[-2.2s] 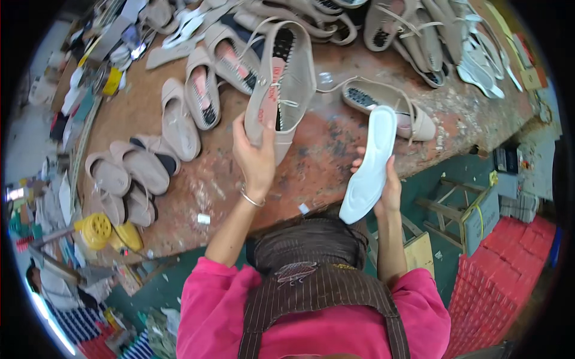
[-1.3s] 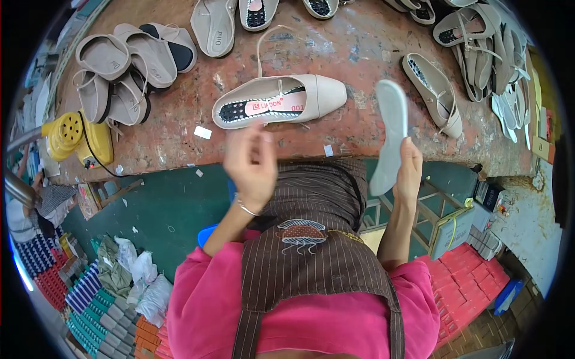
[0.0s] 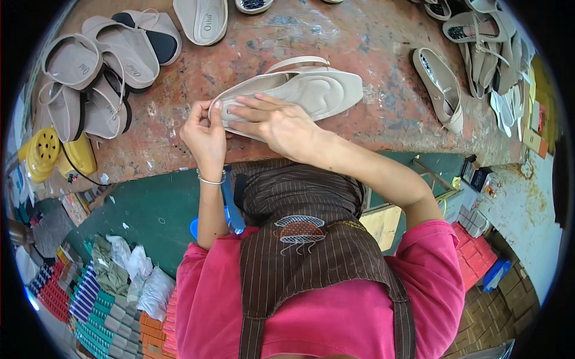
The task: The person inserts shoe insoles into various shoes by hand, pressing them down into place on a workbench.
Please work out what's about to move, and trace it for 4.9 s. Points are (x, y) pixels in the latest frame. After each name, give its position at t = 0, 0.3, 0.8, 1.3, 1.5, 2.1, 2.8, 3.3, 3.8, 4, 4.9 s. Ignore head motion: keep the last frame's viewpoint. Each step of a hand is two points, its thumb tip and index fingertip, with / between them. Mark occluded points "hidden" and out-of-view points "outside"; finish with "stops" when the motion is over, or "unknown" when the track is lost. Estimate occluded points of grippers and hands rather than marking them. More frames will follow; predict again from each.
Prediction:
beige flat shoe with strap: (286, 97) (287, 89) (319, 91) (317, 79) (317, 79) (287, 77) (145, 2) stops
beige flat shoe with strap: (438, 88) (438, 88) (438, 88) (438, 88) (438, 88) (438, 88) (345, 82) (280, 17) (272, 43) stops
beige flat shoe with strap: hidden hidden hidden hidden hidden hidden hidden hidden (418, 68) (417, 66) (331, 124)
beige flat shoe with strap: hidden hidden hidden hidden hidden hidden hidden (499, 58) (457, 82) stops
beige insole with white underside: (292, 99) (289, 88) (314, 115) (315, 88) (315, 84) (278, 79) (146, 3) stops
beige insole with white underside: hidden hidden hidden hidden hidden hidden hidden hidden hidden (495, 111) (413, 129)
left hand: (216, 102)/(219, 105) (231, 114)/(230, 122) (319, 169)/(323, 143) (316, 162)/(319, 141) (318, 163)/(321, 142) (280, 152)/(287, 142) (316, 106)/(329, 92) (268, 57)/(257, 56) (362, 94)/(370, 53) (377, 82)/(392, 63) (268, 143)/(253, 117)
right hand: (262, 133)/(243, 123) (291, 103)/(287, 86) (312, 121)/(311, 105) (305, 97)/(310, 62) (306, 102)/(314, 66) (327, 112)/(320, 97) (491, 80)/(497, 78) (482, 67)/(484, 72) (495, 106)/(493, 109) (493, 98)/(490, 100) (399, 154)/(423, 115)

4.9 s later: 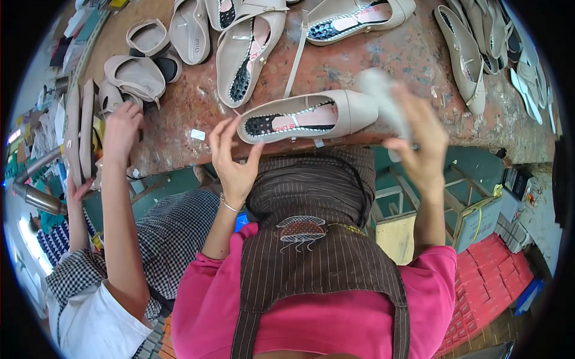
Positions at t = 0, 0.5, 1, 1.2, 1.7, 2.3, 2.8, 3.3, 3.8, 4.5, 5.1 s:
beige flat shoe with strap: (307, 117) (308, 117) (307, 121) (309, 121) (324, 92) (343, 93) (344, 92) (345, 90) (344, 83) (339, 90) (334, 91)
beige insole with white underside: (388, 108) (319, 115) (321, 122) (322, 123) (328, 93) (340, 99) (344, 104) (346, 95) (345, 88) (336, 104) (331, 103)
left hand: (258, 140)/(240, 118) (272, 140)/(246, 113) (253, 115)/(251, 119) (252, 113)/(250, 119) (289, 136)/(283, 141) (323, 164)/(329, 140) (326, 166)/(332, 142) (325, 164)/(332, 137) (325, 164)/(333, 146) (312, 159)/(307, 132) (300, 142)/(293, 154)
right hand: (377, 139)/(396, 88) (288, 131)/(279, 121) (282, 137)/(271, 126) (284, 142)/(270, 132) (340, 57)/(347, 47) (334, 104)/(337, 78) (326, 106)/(328, 81) (332, 94)/(335, 71) (330, 95)/(335, 66) (336, 92)/(331, 75) (349, 109)/(359, 94)

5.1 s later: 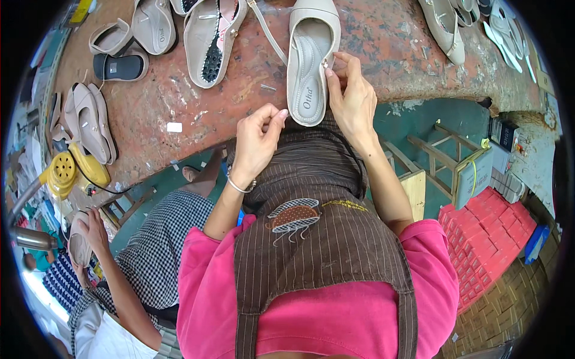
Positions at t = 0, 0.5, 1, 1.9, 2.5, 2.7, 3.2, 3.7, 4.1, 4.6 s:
beige flat shoe with strap: (311, 59) (292, 60) (90, 99) (95, 107) (95, 107) (95, 107) (95, 107) (95, 107) hidden hidden
beige flat shoe with strap: (442, 25) (442, 25) (436, 12) (363, 32) (303, 33) (312, 34) (309, 46) (272, 75) stops
beige insole with white underside: (309, 72) (292, 72) (93, 103) (96, 107) (96, 107) (96, 107) (96, 107) hidden hidden hidden
beige insole with white underside: hidden hidden hidden hidden (501, 49) (500, 50) (491, 65) (325, 58) (289, 69) (277, 74)
left hand: (284, 113)/(279, 128) (262, 133)/(250, 106) (86, 119)/(68, 128) (307, 38)/(318, 24) (261, 69)/(266, 49) (287, 83)/(286, 52) (279, 90)/(285, 79) (201, 160)/(172, 157) (237, 269)/(238, 270) (235, 123)/(219, 112)
right hand: (330, 72)/(338, 56) (323, 87)/(333, 51) (426, 28)/(427, 21) (390, 52)/(385, 41) (484, 46)/(491, 41) (486, 46)/(488, 35) (503, 55)/(504, 49) (328, 79)/(311, 49) (280, 93)/(267, 80) (257, 103)/(248, 92)

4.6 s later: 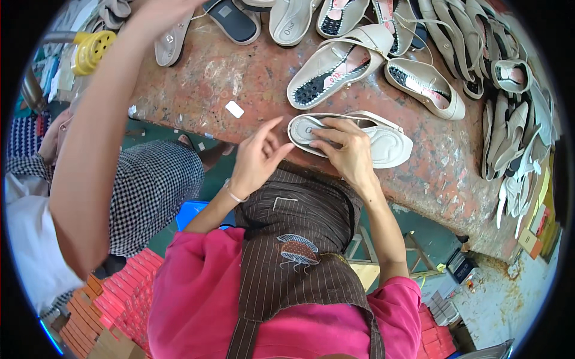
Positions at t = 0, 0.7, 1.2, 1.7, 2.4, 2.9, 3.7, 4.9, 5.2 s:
beige flat shoe with strap: (425, 88) (425, 88) (425, 88) (425, 88) (425, 88) (425, 88) (425, 88) (416, 86) (404, 64)
beige flat shoe with strap: (349, 137) (350, 141) (350, 135) (369, 131) (363, 131) (366, 133) (342, 110) (199, 37) (199, 37)
beige flat shoe with strap: (510, 138) (510, 138) (510, 138) (510, 138) (510, 138) (510, 138) (510, 138) (510, 138) (496, 123)
bunch of beige flat shoes: (505, 136) (505, 136) (505, 136) (505, 136) (505, 136) (505, 136) (505, 136) (481, 135) (479, 134)
beige insole with white underside: (352, 141) (354, 141) (356, 136) (356, 169) (358, 137) (362, 140) (341, 116) (201, 41) (201, 41)
left hand: (285, 146)/(279, 126) (294, 126)/(293, 124) (296, 132)/(292, 133) (335, 203)/(350, 183) (332, 197)/(346, 179) (337, 195)/(349, 180) (339, 185)/(348, 165) (430, 123)/(462, 109) (426, 89)/(458, 80)
right hand: (316, 146)/(316, 132) (313, 155)/(300, 138) (350, 152)/(342, 141) (353, 182)/(360, 169) (358, 141)/(375, 124) (355, 144)/(376, 124) (350, 121)/(350, 115) (510, 165)/(504, 167) (489, 152)/(489, 152)

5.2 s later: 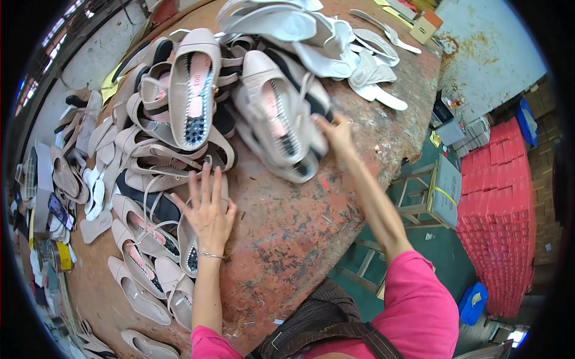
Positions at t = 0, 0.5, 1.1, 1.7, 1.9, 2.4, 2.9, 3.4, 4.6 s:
beige flat shoe with strap: (196, 229) (189, 233) (179, 239) stops
beige flat shoe with strap: (274, 108) (233, 135) (233, 135) (233, 135) (248, 244) (251, 310) (253, 314) (254, 314) (235, 312)
bunch of beige flat shoes: (287, 130) (274, 163) (256, 152) stops
beige insole with white underside: hidden hidden hidden hidden (268, 254) (246, 347) (239, 342) (243, 335) (245, 328)
left hand: (225, 203)/(215, 168) (188, 201)/(173, 177) (219, 177)/(211, 171) (233, 324)/(221, 323) (263, 327)/(256, 325) (247, 348)/(223, 347) (236, 343)/(224, 342) (225, 339)/(226, 340) (221, 324)/(216, 316)
right hand: (311, 117)/(313, 112) (306, 183)/(306, 174) (325, 98)/(317, 76) (232, 253)/(212, 235) (233, 257)/(217, 230) (265, 331)/(245, 331) (249, 340)/(237, 341) (262, 333)/(247, 335) (251, 317)/(232, 307)

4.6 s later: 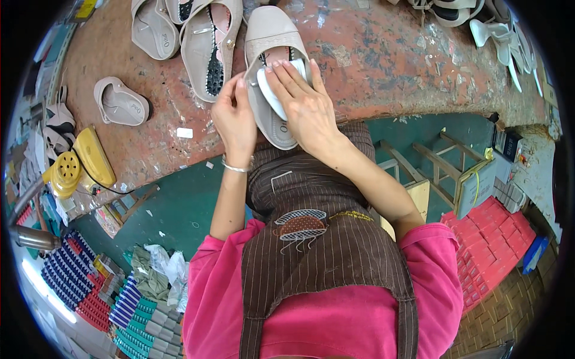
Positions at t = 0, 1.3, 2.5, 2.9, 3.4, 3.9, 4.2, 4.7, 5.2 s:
beige flat shoe with strap: (211, 45) (211, 45) (211, 45) (234, 42) (253, 98) (246, 106) (249, 106) (253, 102) (271, 77)
beige flat shoe with strap: (276, 76) (278, 65) (109, 98) (108, 113) stops
beige insole with white underside: (280, 97) (279, 77) (114, 107) (116, 115) stops
beige insole with white underside: hidden hidden (464, 78) (418, 79) (288, 98) (253, 102) (258, 103) (260, 97) (287, 126)
left hand: (242, 85)/(241, 76) (305, 143)/(300, 120) (152, 122)/(135, 123) (236, 91)/(232, 85) (224, 137)/(194, 127) (221, 133)/(204, 125) (209, 126)/(210, 127) (212, 129)/(214, 133) (246, 79)/(249, 89)
right hand: (285, 101)/(274, 72) (271, 73)/(272, 54) (456, 85)/(454, 62) (421, 88)/(409, 48) (283, 121)/(262, 110) (245, 126)/(233, 122) (248, 131)/(233, 126) (267, 121)/(255, 114) (295, 133)/(277, 116)

